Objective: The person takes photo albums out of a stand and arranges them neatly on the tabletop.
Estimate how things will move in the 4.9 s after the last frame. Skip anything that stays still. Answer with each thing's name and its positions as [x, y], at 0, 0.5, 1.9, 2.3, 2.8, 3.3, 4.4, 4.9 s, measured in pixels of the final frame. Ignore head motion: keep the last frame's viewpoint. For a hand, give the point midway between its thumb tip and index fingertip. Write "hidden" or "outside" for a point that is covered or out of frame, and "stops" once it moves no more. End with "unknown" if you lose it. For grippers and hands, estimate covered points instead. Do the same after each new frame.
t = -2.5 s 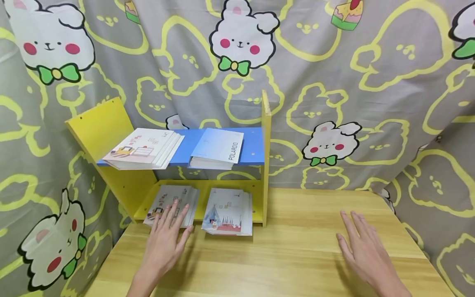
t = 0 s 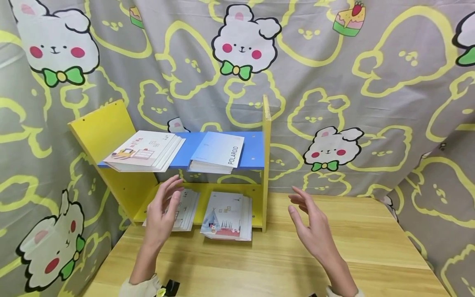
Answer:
blue Polaroid photo album: [218, 151] [218, 151] [218, 151] [218, 151] [218, 151] [216, 152] [218, 155] [217, 161]
left hand: [177, 187] [176, 180] [184, 166] [188, 160] [188, 155] [192, 153] [192, 164] [192, 174]
right hand: [293, 198] [283, 193] [253, 175] [247, 170] [239, 164] [237, 160] [238, 167] [238, 177]

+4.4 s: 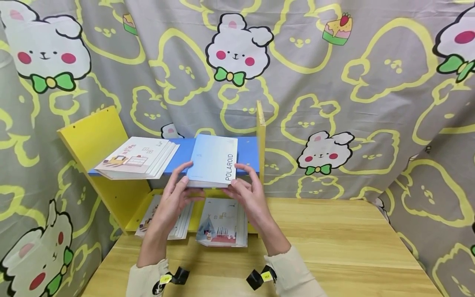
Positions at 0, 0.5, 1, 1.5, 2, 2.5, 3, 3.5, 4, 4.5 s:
blue Polaroid photo album: [213, 160] [212, 166] [212, 173] [216, 181] [224, 186] [234, 188] [241, 187] [246, 186] [252, 187] [265, 190]
left hand: [187, 169] [187, 179] [187, 191] [191, 203] [199, 208] [209, 211] [218, 211] [223, 211] [231, 212] [243, 214]
right hand: [234, 172] [234, 181] [235, 191] [239, 199] [248, 205] [259, 207] [267, 207] [273, 207] [281, 207] [293, 210]

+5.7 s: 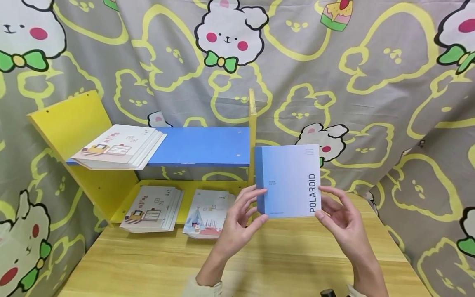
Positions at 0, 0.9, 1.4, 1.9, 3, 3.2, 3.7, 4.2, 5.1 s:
blue Polaroid photo album: [288, 181] [316, 179] [329, 180] [344, 181] [348, 187] [348, 188] [343, 193] [344, 197] [341, 204]
left hand: [268, 206] [295, 202] [308, 201] [324, 203] [334, 204] [333, 205] [331, 208] [330, 211] [329, 217]
right hand: [320, 202] [349, 201] [362, 202] [379, 204] [382, 207] [380, 209] [373, 211] [371, 214] [366, 217]

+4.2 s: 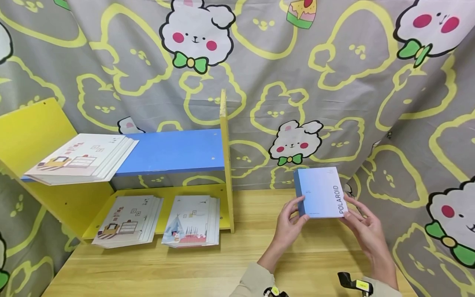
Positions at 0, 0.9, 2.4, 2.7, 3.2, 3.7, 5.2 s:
blue Polaroid photo album: [321, 192] [317, 199] [313, 204] [315, 205] [315, 208] [313, 209] [305, 213]
left hand: [308, 207] [309, 213] [306, 217] [307, 219] [308, 220] [308, 221] [299, 218]
right hand: [347, 207] [343, 210] [340, 214] [340, 215] [340, 222] [341, 223] [328, 206]

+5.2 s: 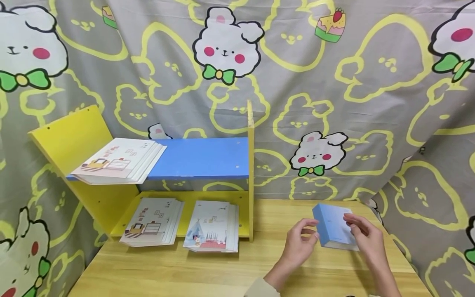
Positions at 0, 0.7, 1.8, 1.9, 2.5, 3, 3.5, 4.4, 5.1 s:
left hand: [321, 231] [310, 228] [282, 228] [279, 227] [264, 220] [251, 213] [238, 208] [215, 206] [200, 204]
right hand: [352, 221] [346, 215] [328, 210] [325, 210] [317, 209] [308, 208] [298, 207] [277, 207] [261, 206]

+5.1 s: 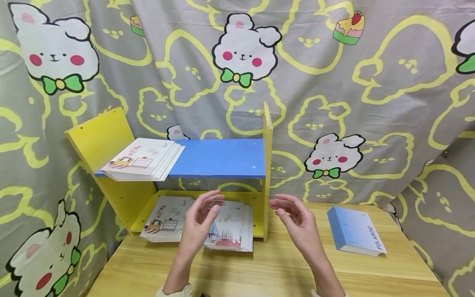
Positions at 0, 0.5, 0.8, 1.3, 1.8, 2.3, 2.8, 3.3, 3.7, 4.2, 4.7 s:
left hand: [218, 201] [206, 200] [200, 200] [188, 199] [179, 198] [166, 201] [153, 201] [148, 199] [142, 198] [127, 194] [120, 191]
right hand: [277, 205] [265, 202] [258, 201] [248, 199] [241, 197] [231, 198] [222, 197] [210, 196] [201, 192] [189, 190] [181, 187]

